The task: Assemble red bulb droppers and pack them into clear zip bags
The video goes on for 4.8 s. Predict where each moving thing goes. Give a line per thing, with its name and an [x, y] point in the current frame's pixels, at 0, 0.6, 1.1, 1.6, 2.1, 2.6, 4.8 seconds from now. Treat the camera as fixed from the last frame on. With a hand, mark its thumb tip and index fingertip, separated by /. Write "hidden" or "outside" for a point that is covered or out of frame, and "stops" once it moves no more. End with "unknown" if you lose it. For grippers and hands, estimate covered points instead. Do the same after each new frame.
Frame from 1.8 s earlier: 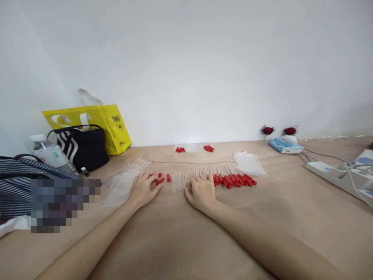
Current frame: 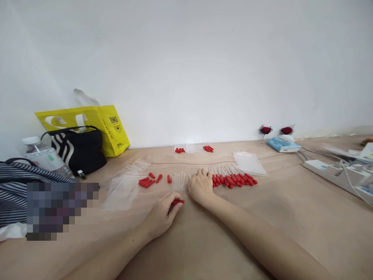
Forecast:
red rubber bulb: [177, 202] [191, 201] [188, 205] [190, 212] [191, 214] hidden hidden
clear glass dropper tube: hidden [208, 197] [202, 206] [201, 211] [201, 213] [200, 209] hidden
left hand: [180, 203]/[182, 205] [194, 203]/[198, 201] [194, 204]/[196, 207] [197, 212]/[197, 215] [198, 214]/[198, 219] [196, 212]/[199, 215] [164, 176]/[165, 169]
right hand: [194, 181]/[195, 181] [216, 197]/[208, 193] [210, 211]/[203, 210] [211, 211]/[204, 213] [208, 211]/[207, 219] [205, 208]/[201, 211] [189, 180]/[189, 180]

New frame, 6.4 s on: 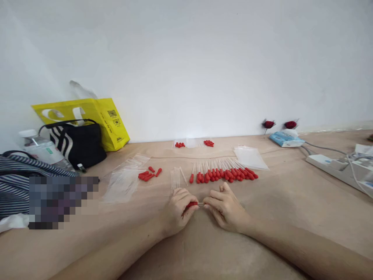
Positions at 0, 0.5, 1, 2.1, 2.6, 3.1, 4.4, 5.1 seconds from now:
red rubber bulb: [191, 205] hidden hidden [195, 176] stops
clear glass dropper tube: [201, 204] [201, 202] [194, 163] [196, 166] [196, 166] [196, 166] hidden hidden
clear glass dropper tube: hidden hidden hidden hidden hidden hidden [201, 198] [197, 184]
left hand: [198, 205]/[197, 208] [192, 203]/[193, 207] [194, 170]/[193, 166] [169, 176]/[171, 173] [165, 179]/[165, 179] [171, 191]/[171, 186] [197, 194]/[200, 196] [176, 191]/[177, 190]
right hand: [207, 204]/[204, 208] [206, 203]/[202, 196] [217, 192]/[212, 191] [218, 193]/[212, 194] [212, 193]/[210, 196] [206, 192]/[206, 196] [202, 201]/[195, 201] [213, 191]/[204, 188]

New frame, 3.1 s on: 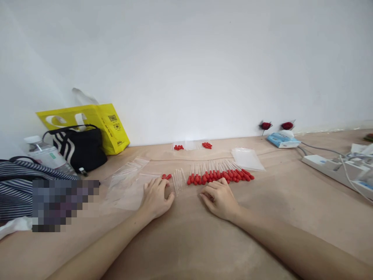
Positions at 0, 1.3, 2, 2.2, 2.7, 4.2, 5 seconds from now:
red rubber bulb: hidden hidden [175, 191] [186, 190] [181, 190] [186, 200] [180, 199]
clear glass dropper tube: hidden [198, 200] [193, 186] [196, 187] [193, 189] [192, 200] [191, 195]
left hand: [170, 193]/[170, 188] [195, 196]/[197, 198] [174, 193]/[175, 192] [185, 192]/[191, 188] [187, 192]/[190, 191] [189, 199]/[192, 198] [188, 202]/[191, 201]
right hand: [203, 194]/[204, 198] [199, 203]/[193, 203] [210, 193]/[201, 189] [209, 191]/[203, 191] [206, 195]/[201, 194] [204, 200]/[202, 200] [207, 190]/[201, 187]

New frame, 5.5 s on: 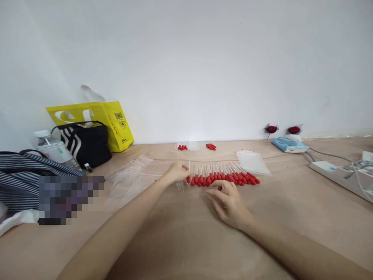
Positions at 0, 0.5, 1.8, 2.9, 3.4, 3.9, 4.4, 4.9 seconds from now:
red rubber bulb: hidden hidden [169, 178] [185, 201] [189, 198] [186, 201] [189, 209] hidden
clear glass dropper tube: hidden hidden hidden [203, 200] [201, 198] [199, 204] [200, 208] [200, 207]
left hand: [189, 176]/[189, 173] [180, 171]/[179, 174] [169, 185]/[174, 186] [187, 200]/[190, 202] [187, 200]/[193, 198] [190, 202]/[192, 205] [194, 208]/[195, 212] [194, 209]/[198, 211]
right hand: [215, 197]/[206, 193] [214, 198]/[207, 196] [192, 185]/[195, 189] [212, 199]/[213, 202] [212, 201]/[211, 205] [209, 207]/[204, 208] [210, 207]/[208, 212] [207, 207]/[204, 210]

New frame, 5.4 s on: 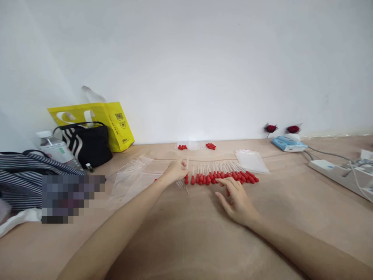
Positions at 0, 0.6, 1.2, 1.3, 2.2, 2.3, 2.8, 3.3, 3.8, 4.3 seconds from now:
red rubber bulb: hidden hidden [159, 181] [160, 180] [180, 207] [180, 207] [189, 196] [191, 196] [189, 199] [190, 204]
red rubber bulb: hidden hidden hidden hidden [151, 193] [147, 194] [138, 194] stops
clear glass dropper tube: hidden hidden hidden hidden [205, 206] [204, 206] [204, 196] [203, 196] [201, 199] [200, 203]
left hand: [186, 171]/[186, 167] [180, 170]/[179, 173] [165, 181]/[166, 180] [165, 181]/[166, 179] [184, 212]/[186, 207] [181, 209]/[188, 203] [189, 199]/[193, 194] [193, 199]/[197, 199] [193, 198]/[195, 201] [196, 203]/[195, 207]
right hand: [220, 194]/[215, 182] [213, 198]/[211, 202] [190, 190]/[192, 192] [191, 190]/[192, 191] [221, 204]/[222, 205] [216, 209]/[212, 200] [213, 197]/[213, 200] [213, 200]/[206, 198] [209, 205]/[203, 204] [208, 203]/[203, 204]

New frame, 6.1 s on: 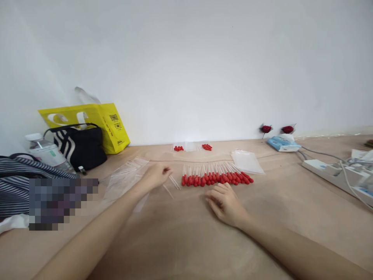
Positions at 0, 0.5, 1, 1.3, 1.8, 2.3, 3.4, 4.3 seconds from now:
red rubber bulb: hidden [128, 193] [177, 195] [184, 197] [181, 202] [181, 200] [189, 208] hidden
clear glass dropper tube: [168, 191] [164, 186] [199, 185] [212, 193] [196, 198] [193, 201] [194, 208] hidden
left hand: [171, 172]/[170, 177] [138, 193]/[135, 192] [177, 197]/[176, 195] [184, 199]/[184, 201] [187, 206]/[192, 197] [186, 201]/[188, 203] [191, 211]/[195, 212] [196, 176]/[195, 174]
right hand: [210, 200]/[206, 200] [170, 196]/[168, 187] [216, 200]/[206, 194] [217, 196]/[215, 201] [211, 203]/[199, 199] [204, 207]/[196, 205] [204, 209]/[199, 212] [219, 194]/[212, 188]

